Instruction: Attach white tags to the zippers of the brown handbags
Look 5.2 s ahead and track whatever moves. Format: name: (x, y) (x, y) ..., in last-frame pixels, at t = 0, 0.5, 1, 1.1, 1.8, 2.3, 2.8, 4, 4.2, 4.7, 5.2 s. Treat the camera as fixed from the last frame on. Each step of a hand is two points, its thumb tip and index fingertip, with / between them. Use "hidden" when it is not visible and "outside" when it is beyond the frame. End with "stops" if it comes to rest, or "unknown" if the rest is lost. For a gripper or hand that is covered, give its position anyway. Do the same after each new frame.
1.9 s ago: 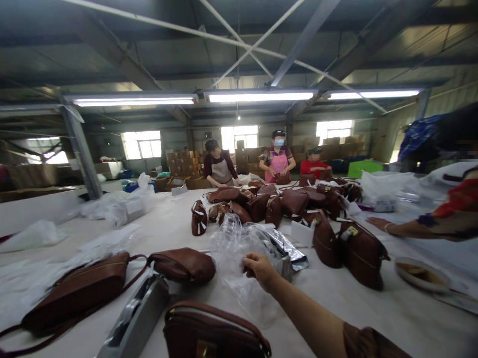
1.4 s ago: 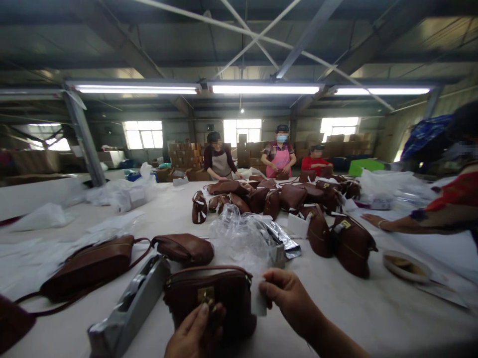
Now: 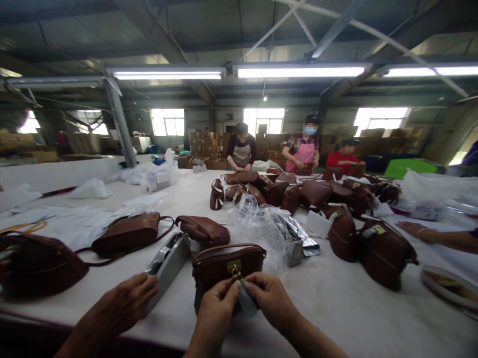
small white paper tag: (246, 298) (242, 299) (237, 300) (236, 301) (233, 301) (236, 304) (236, 303) (228, 299) (229, 299) (234, 298) (236, 292)
left hand: (241, 281)/(242, 279) (239, 294)/(241, 295) (235, 296)/(237, 299) (235, 297)/(237, 300) (231, 296)/(234, 301) (234, 299)/(235, 304) (237, 297)/(235, 302) (227, 287)/(233, 286) (228, 285)/(235, 286) (234, 283)/(239, 285) (235, 279)/(237, 279)
right hand: (244, 285)/(242, 292) (247, 283)/(242, 284) (239, 274)/(237, 281) (237, 274)/(237, 280) (236, 271)/(234, 277) (239, 275)/(237, 280) (237, 275)/(238, 280) (240, 276)/(241, 281) (239, 274)/(239, 280) (239, 275)/(240, 279) (243, 273)/(235, 273)

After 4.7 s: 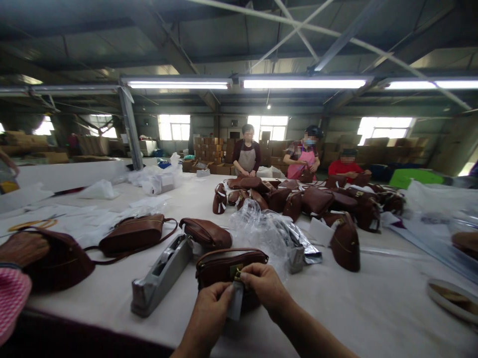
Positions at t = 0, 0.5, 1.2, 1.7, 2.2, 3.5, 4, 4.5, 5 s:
brown handbag with gold clasp: (231, 280) (230, 279) (231, 280) (231, 283) (230, 282) (235, 304) (235, 302) stops
small white paper tag: (236, 299) (238, 294) (237, 289) (238, 284) (238, 281) (228, 304) (225, 301) (225, 298) (228, 296)
left hand: (236, 284)/(240, 287) (237, 281)/(239, 281) (238, 282)/(239, 286) (241, 280)/(242, 284) (240, 272)/(240, 278) (231, 302)/(229, 315) (234, 302)/(233, 302) (235, 302)/(233, 299) (232, 296)/(230, 298)
right hand: (242, 276)/(242, 281) (245, 275)/(237, 275) (242, 272)/(241, 281) (243, 272)/(235, 275) (241, 266)/(238, 271) (237, 284)/(230, 286) (229, 292)/(227, 299) (231, 287)/(224, 295) (229, 282)/(228, 290)

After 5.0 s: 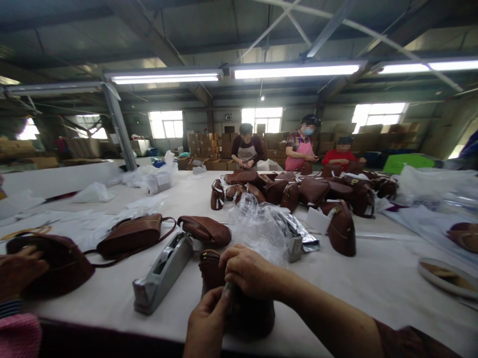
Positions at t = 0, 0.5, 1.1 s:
right hand: (227, 276)/(227, 284) (236, 280)/(232, 284) (244, 275)/(238, 278)

